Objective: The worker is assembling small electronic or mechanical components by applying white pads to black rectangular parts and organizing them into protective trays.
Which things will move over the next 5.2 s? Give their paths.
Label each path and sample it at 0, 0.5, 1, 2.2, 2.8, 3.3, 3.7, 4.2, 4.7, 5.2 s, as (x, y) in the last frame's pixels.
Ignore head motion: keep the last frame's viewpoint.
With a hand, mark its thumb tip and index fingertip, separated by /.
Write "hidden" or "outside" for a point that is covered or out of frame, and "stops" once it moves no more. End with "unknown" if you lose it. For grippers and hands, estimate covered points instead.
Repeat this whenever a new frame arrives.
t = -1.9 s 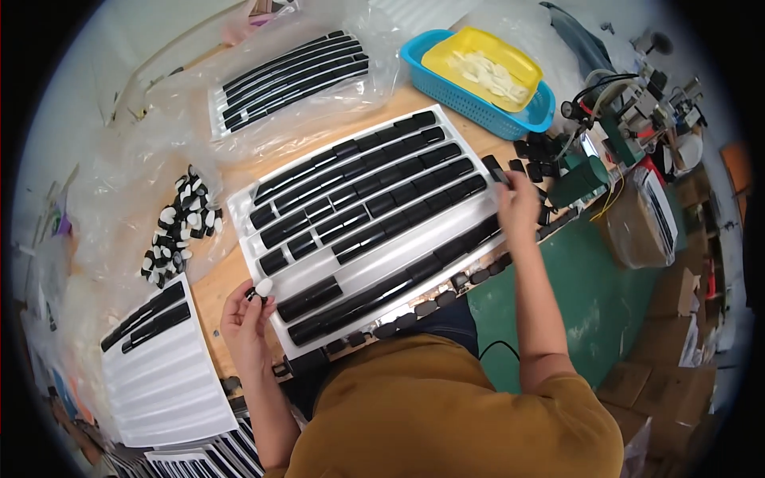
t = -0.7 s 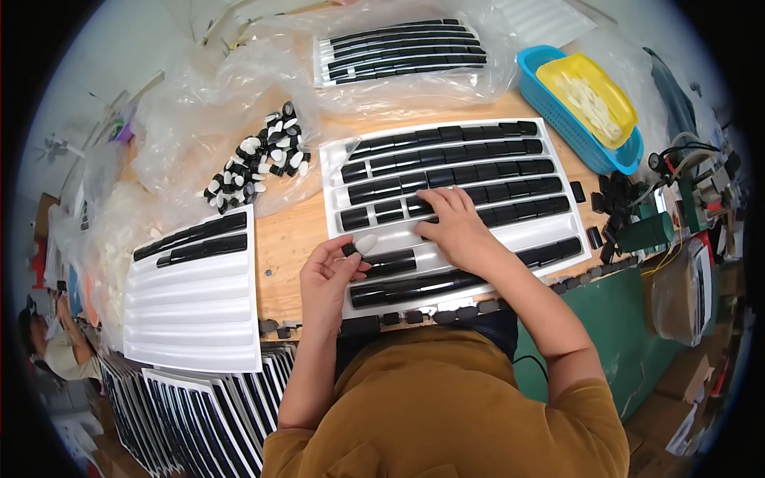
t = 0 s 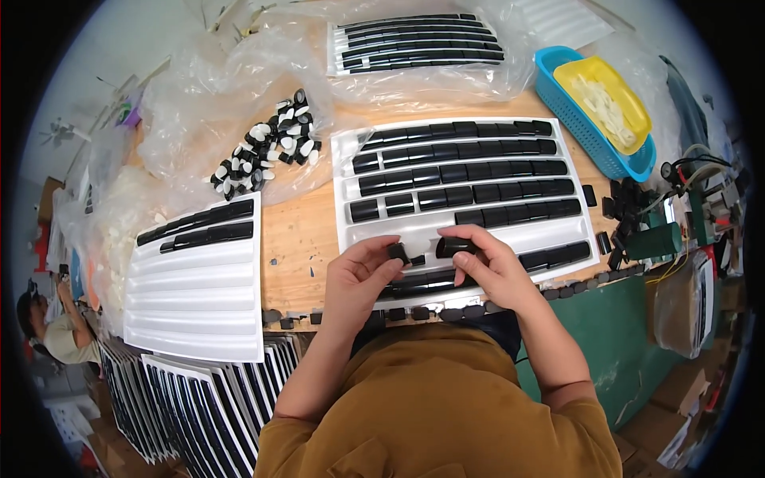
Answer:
black rectangular cap: (455, 247) (441, 273) (419, 310) (446, 250) stops
black rectangular cap: (469, 219) (469, 219) (469, 219) (469, 218) (482, 226) (452, 277) (447, 275) (443, 289) (438, 281) (426, 314)
white pad on black base: (405, 251) (416, 274) hidden hidden hidden hidden hidden hidden hidden hidden
white pad on black base: hidden hidden hidden (356, 193) (394, 242) (422, 269) (421, 273) (419, 289) hidden hidden
left hand: (396, 264)/(396, 238) (415, 284)/(419, 259) (380, 256)/(405, 233) (351, 203)/(351, 184) (391, 249)/(392, 229) (423, 280)/(429, 257) (424, 284)/(427, 261) (417, 299)/(428, 274) (388, 246)/(405, 224) (383, 234)/(427, 217)
right hand: (454, 260)/(447, 238) (440, 283)/(432, 265) (418, 319)/(415, 304) (473, 230)/(477, 205) (480, 233)/(483, 217) (455, 283)/(452, 266) (452, 287)/(447, 266) (450, 297)/(443, 279) (444, 291)/(432, 269) (427, 323)/(424, 310)

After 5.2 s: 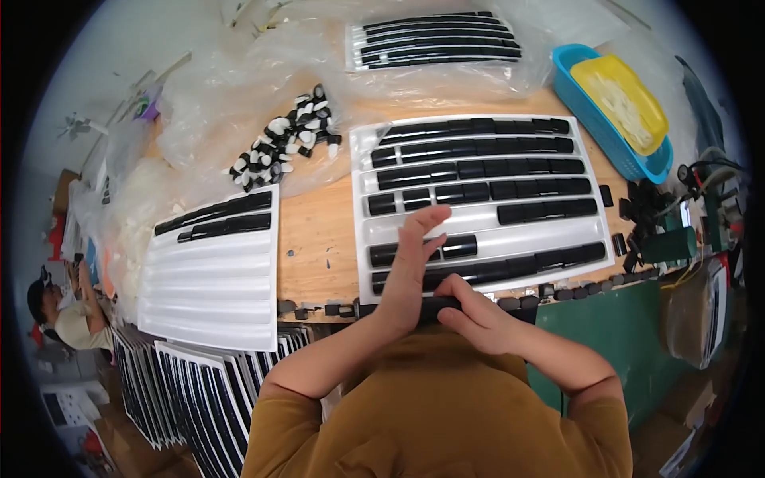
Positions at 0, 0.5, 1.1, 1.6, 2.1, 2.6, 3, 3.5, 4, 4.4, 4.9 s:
black rectangular cap: (440, 307) (497, 232) (499, 241) stops
black rectangular cap: (510, 214) (510, 214) (510, 214) (510, 214) (509, 214) (507, 214) (510, 216) (499, 248) (484, 267) (482, 270) (476, 269)
white pad on black base: hidden (316, 139) (320, 152) (420, 223) (427, 234) (436, 235) (426, 233) (461, 245) (457, 265) (456, 271) (451, 270)
left hand: (399, 225)/(444, 210) (321, 147)/(319, 141) (311, 157)/(313, 150) (417, 230)/(418, 215) (426, 242)/(427, 225) (430, 244)/(433, 227) (422, 241)/(424, 224) (449, 258)/(453, 232) (455, 277)/(464, 250) (453, 282)/(467, 257) (445, 274)/(456, 253)
right hand: (440, 317)/(438, 304) (495, 244)/(498, 228) (505, 244)/(512, 225) (510, 223)/(522, 199) (504, 223)/(517, 206) (505, 225)/(509, 205) (506, 227)/(512, 213) (500, 258)/(494, 240) (489, 276)/(485, 256) (492, 281)/(485, 260) (481, 276)/(473, 262)

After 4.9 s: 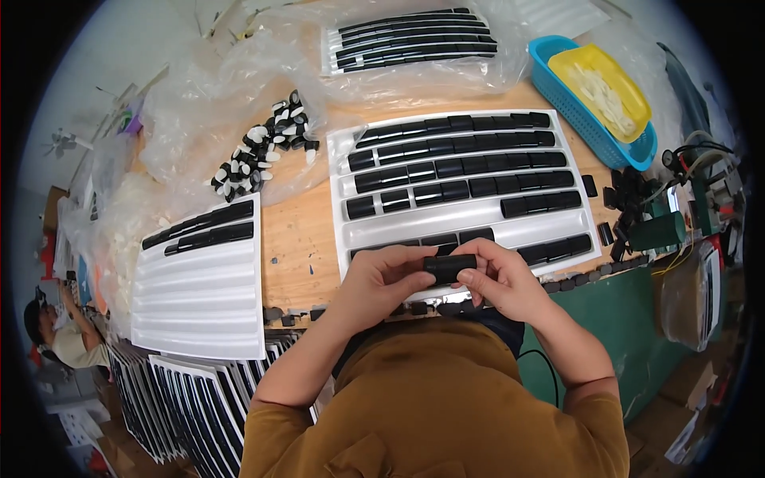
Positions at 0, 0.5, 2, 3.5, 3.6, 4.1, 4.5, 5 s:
black rectangular cap: (455, 268) (434, 303) (452, 259) (519, 212) (521, 232) (500, 237) (491, 237) (491, 237)
white pad on black base: (311, 149) (311, 149) (311, 149) (305, 150) (313, 147) (325, 173) (407, 220) (417, 224)
left hand: (424, 275)/(434, 253) (388, 230)/(431, 213) (432, 265)/(440, 248) (306, 147)/(308, 141) (311, 151)/(313, 141) (326, 168)/(317, 158) (389, 221)/(393, 207) (405, 229)/(406, 213)
right hand: (460, 275)/(452, 261) (439, 275)/(440, 289) (465, 227)/(466, 244) (519, 216)/(518, 216) (526, 236)/(527, 223) (518, 234)/(524, 229) (518, 213)/(531, 191) (516, 220)/(522, 199)

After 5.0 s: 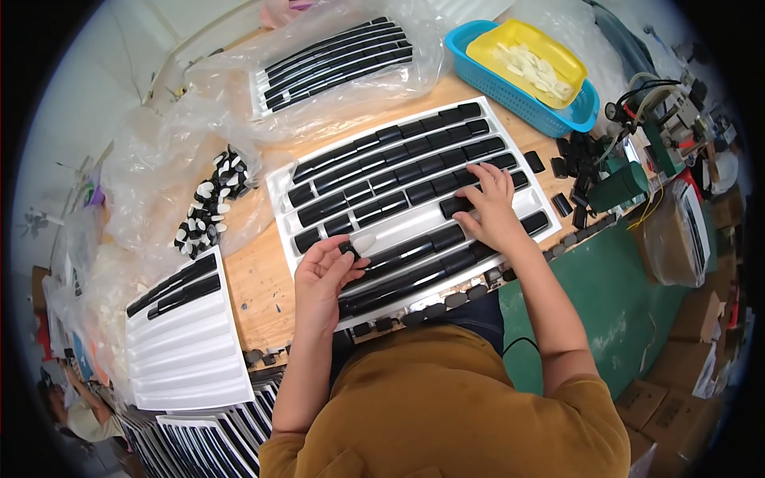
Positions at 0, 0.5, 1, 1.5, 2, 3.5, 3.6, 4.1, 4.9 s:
black rectangular cap: (454, 207) (432, 242) (411, 266) (404, 289) (398, 335) (473, 224) stops
black rectangular cap: (478, 195) (478, 195) (478, 195) (478, 195) (478, 195) (479, 197) (478, 197) (420, 254) (406, 277)
white pad on black base: (355, 247) (380, 253) (384, 272) hidden hidden hidden hidden hidden hidden
white pad on black base: hidden hidden hidden hidden hidden (234, 227) (257, 230) (386, 265) (383, 283)
left hand: (348, 254)/(347, 238) (370, 269)/(368, 245) (387, 285)/(387, 260) (371, 279)/(381, 264) (332, 281)/(366, 246) (220, 226)/(225, 217) (242, 231)/(246, 220) (379, 280)/(377, 253) (386, 297)/(388, 266)
right hand: (463, 216)/(462, 195) (439, 248)/(437, 235) (416, 274)/(409, 256) (408, 292)/(402, 278) (390, 349)/(386, 324) (477, 202)/(492, 186) (475, 204)/(489, 187) (422, 262)/(416, 246) (408, 284)/(404, 266)

